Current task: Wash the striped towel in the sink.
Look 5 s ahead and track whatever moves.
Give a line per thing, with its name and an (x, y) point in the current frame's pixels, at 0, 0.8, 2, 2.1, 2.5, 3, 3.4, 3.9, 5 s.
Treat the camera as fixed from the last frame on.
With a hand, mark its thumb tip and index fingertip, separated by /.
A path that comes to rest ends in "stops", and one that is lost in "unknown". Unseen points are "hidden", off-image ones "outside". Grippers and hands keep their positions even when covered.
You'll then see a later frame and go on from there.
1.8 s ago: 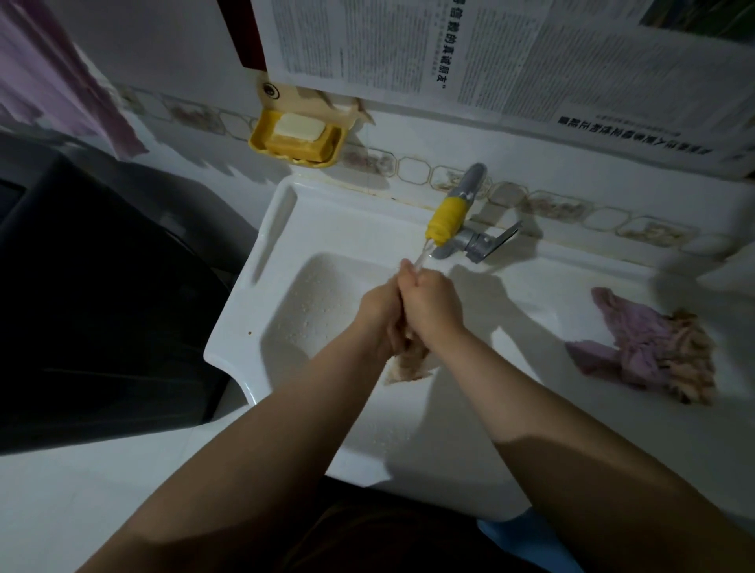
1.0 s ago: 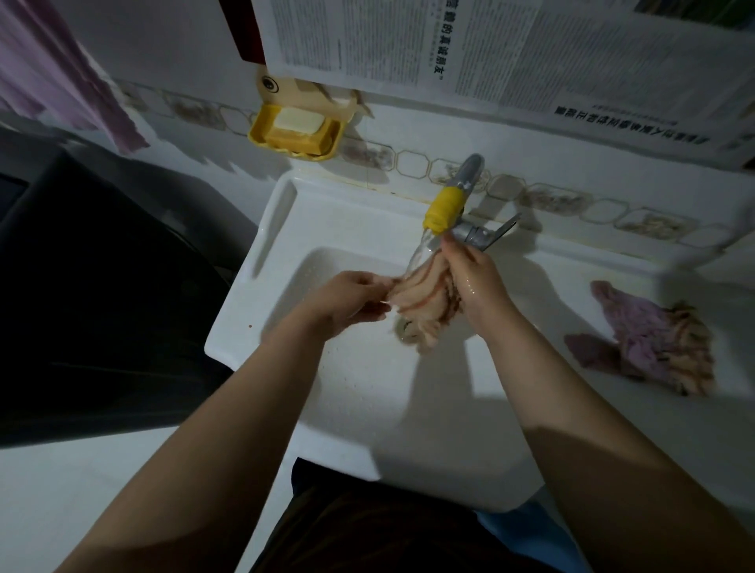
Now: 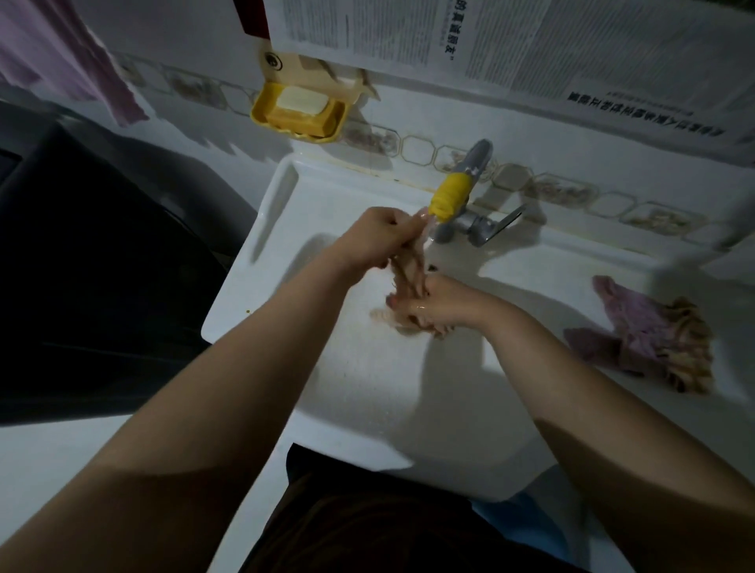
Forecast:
beige striped towel: (408, 278) (422, 280) (401, 291) (388, 291) (407, 302) (403, 270) (401, 295) (399, 278) (425, 282)
left hand: (425, 212)/(415, 242) (373, 253)/(412, 251) (362, 251)/(373, 251) (359, 266)/(366, 263) (406, 257)/(425, 263) (414, 256)/(417, 259) (377, 253)/(393, 260) (368, 260)/(382, 270) (414, 263)/(428, 278)
right hand: (385, 293)/(404, 311) (475, 252)/(425, 249) (422, 252)/(391, 285) (417, 258)/(397, 272) (405, 236)/(402, 262) (396, 239)/(401, 256) (408, 282)/(423, 281) (426, 247)/(431, 262) (419, 235)/(414, 262)

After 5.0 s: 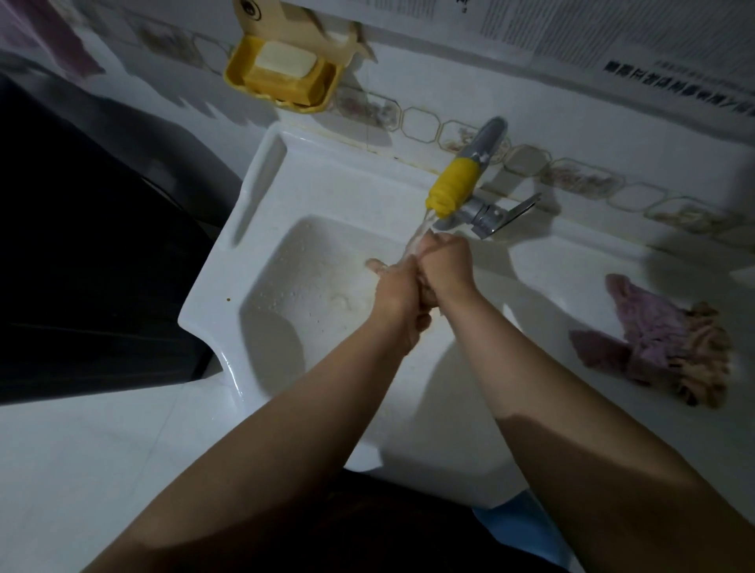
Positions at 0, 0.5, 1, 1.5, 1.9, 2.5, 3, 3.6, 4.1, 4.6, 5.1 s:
beige striped towel: (421, 278) (406, 308) (407, 299) (413, 318) (421, 312) (400, 284) (402, 315) (409, 301) (403, 277) (392, 281) (390, 259)
left hand: (410, 256)/(424, 274) (382, 247)/(413, 279) (364, 286)/(384, 303) (397, 266)/(417, 272) (405, 260)/(426, 291) (344, 256)/(362, 263) (383, 244)/(389, 258) (391, 252)/(424, 263) (340, 253)/(360, 252) (346, 257)/(363, 245) (399, 318)/(424, 300)
right hand: (418, 225)/(411, 254) (420, 294)/(420, 292) (427, 248)/(415, 266) (402, 233)/(396, 255) (421, 236)/(414, 259) (434, 249)/(421, 253) (400, 236)/(391, 263) (412, 233)/(403, 251) (454, 232)/(445, 255) (428, 255)/(408, 265) (397, 256)/(385, 249)

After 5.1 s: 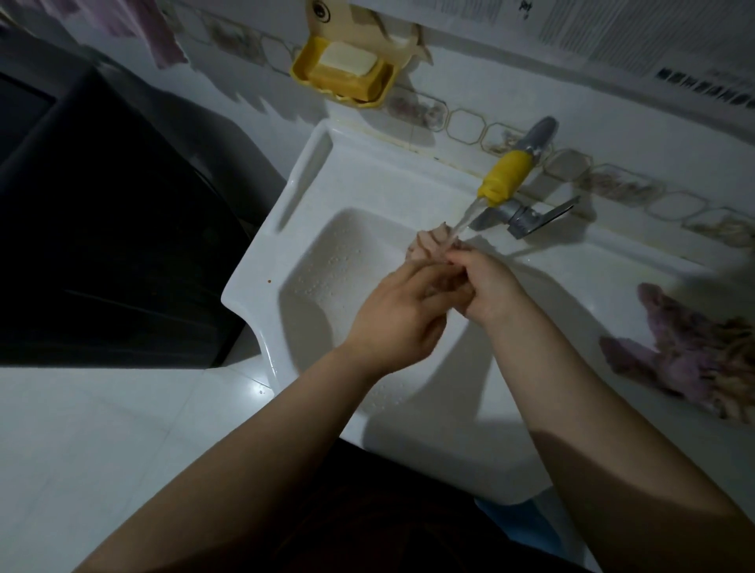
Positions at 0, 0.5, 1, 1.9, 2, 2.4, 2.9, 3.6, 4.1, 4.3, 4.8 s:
beige striped towel: (432, 248) (444, 257) (427, 255) (437, 260) (436, 268) (439, 260) (453, 257) (425, 292) (455, 269) (422, 289) (473, 253)
left hand: (439, 303)/(464, 288) (397, 242)/(414, 294) (381, 228)/(410, 245) (432, 201)/(451, 246) (445, 202)/(459, 246) (446, 188)/(445, 243) (416, 249)/(435, 270) unknown
right hand: (436, 248)/(429, 238) (499, 181)/(500, 211) (456, 254)/(464, 267) (462, 257)/(477, 255) (468, 272)/(472, 239) (435, 234)/(435, 236) (490, 230)/(489, 232) (440, 226)/(428, 251) (461, 218)/(453, 236) (433, 227)/(422, 251) (506, 211)/(511, 231)

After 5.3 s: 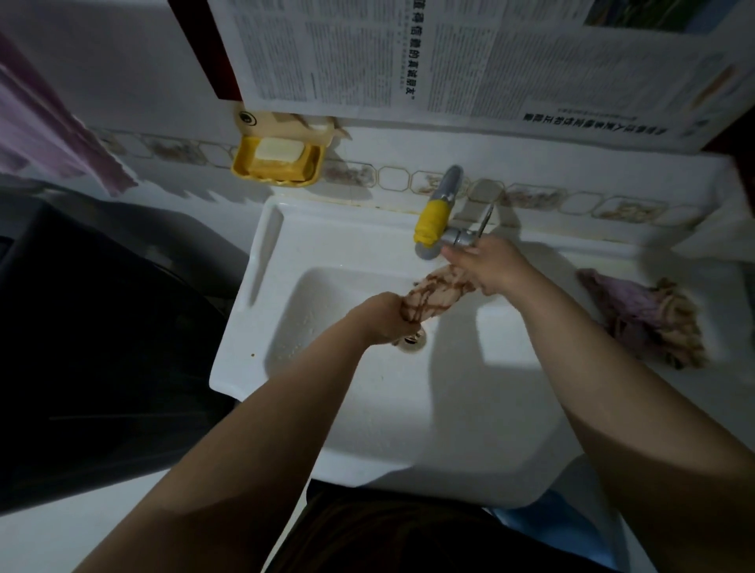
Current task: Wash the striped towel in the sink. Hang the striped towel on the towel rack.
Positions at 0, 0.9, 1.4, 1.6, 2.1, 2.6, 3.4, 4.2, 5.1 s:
beige striped towel: (436, 293) (394, 354) (405, 314) (408, 305) (398, 315) (398, 367) (428, 331) (406, 331) (137, 261)
left hand: (418, 327)/(407, 323) (420, 353)/(434, 342) (390, 308)/(388, 298) (400, 303)/(394, 290) (393, 357)/(381, 360) (433, 406)/(421, 399) (441, 333)/(444, 312) (412, 339)/(416, 306) (32, 275)/(78, 241)
right hand: (440, 248)/(448, 256) (416, 328)/(390, 290) (399, 326)/(410, 338) (392, 343)/(409, 332) (402, 354)/(404, 281) (430, 351)/(413, 345) (412, 379)/(430, 375) (378, 369)/(395, 372) (57, 189)/(12, 197)

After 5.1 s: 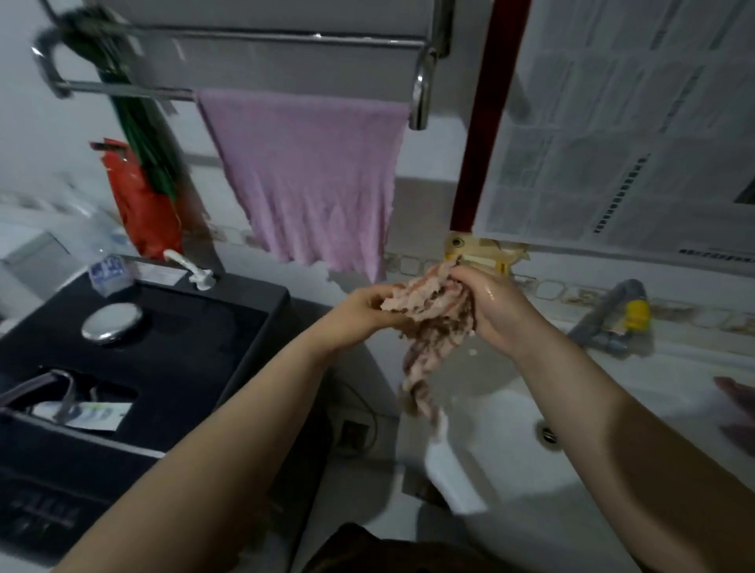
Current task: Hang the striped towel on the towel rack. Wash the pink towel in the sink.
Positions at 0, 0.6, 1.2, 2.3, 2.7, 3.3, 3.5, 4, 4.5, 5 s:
beige striped towel: (432, 325) (338, 296) (249, 273) (170, 164) (171, 153) (158, 144) (158, 144) hidden hidden hidden
small pink towel: (738, 413) (738, 413) (738, 413) (738, 413) (738, 413) (738, 413) (738, 413) (738, 413) (747, 414) outside
left hand: (412, 322)/(414, 306) (304, 285)/(304, 295) (167, 189)/(174, 184) (111, 70)/(119, 83) (122, 81)/(126, 78) (338, 223)/(347, 227) (435, 273)/(438, 279) (598, 364)/(610, 372) (656, 405)/(672, 416) (658, 400)/(672, 411)
right hand: (446, 271)/(426, 273) (361, 282)/(354, 273) (294, 269)/(314, 269) (141, 86)/(161, 89) (165, 70)/(177, 82) (364, 188)/(356, 188) (477, 251)/(467, 251) (630, 373)/(626, 379) (737, 430)/outside outside

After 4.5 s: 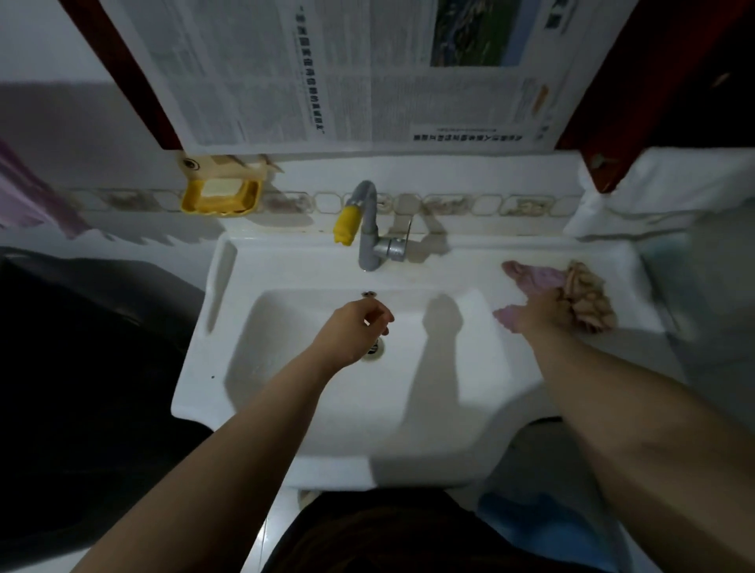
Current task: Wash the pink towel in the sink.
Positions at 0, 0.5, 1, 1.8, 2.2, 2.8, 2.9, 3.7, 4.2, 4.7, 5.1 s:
small pink towel: (533, 291) (532, 292) (437, 273) (321, 337) (333, 337) (362, 312) (363, 310) (348, 320) (366, 332) (361, 329) (355, 326)
left hand: (383, 314)/(391, 324) (395, 307)/(404, 316) (438, 273)/(435, 245) (272, 294)/(298, 310) (331, 289)/(335, 299) (339, 269)/(336, 244) (342, 267)/(341, 245) (318, 260)/(336, 253) (336, 263)/(357, 278) (335, 261)/(355, 277) (331, 263)/(361, 289)
right hand: (492, 314)/(537, 287) (583, 248)/(571, 253) (436, 234)/(427, 232) (346, 277)/(344, 294) (352, 272)/(351, 279) (407, 231)/(415, 238) (411, 231)/(417, 237) (338, 257)/(337, 285) (339, 250)/(341, 277) (339, 253)/(342, 278) (350, 254)/(350, 269)

